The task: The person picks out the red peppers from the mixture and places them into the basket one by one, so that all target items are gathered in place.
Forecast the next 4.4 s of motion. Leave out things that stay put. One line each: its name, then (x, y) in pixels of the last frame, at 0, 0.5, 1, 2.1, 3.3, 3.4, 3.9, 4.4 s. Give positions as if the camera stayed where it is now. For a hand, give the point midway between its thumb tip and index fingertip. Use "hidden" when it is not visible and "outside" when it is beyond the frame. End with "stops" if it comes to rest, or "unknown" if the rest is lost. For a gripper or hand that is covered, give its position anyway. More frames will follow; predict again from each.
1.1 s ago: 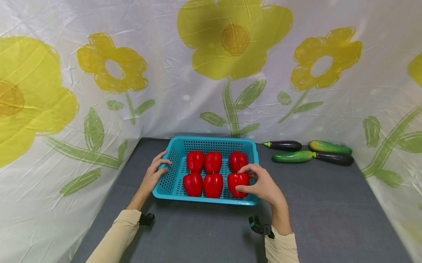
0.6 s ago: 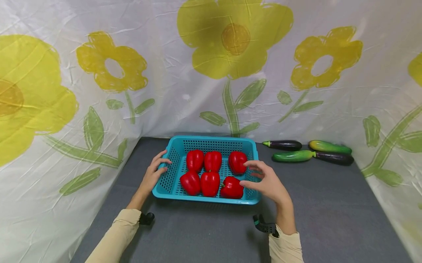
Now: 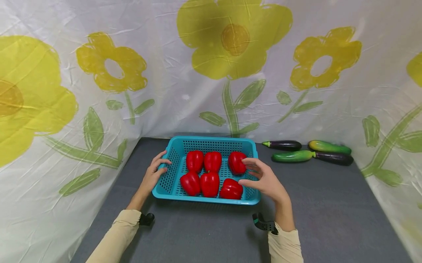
red bell pepper: (231, 189) (231, 189) (231, 189) (231, 189) (229, 186) (229, 186) (228, 184) (229, 180)
right hand: (234, 170) (230, 170) (219, 172) (214, 183) (216, 181) (216, 180) (215, 176) (218, 175)

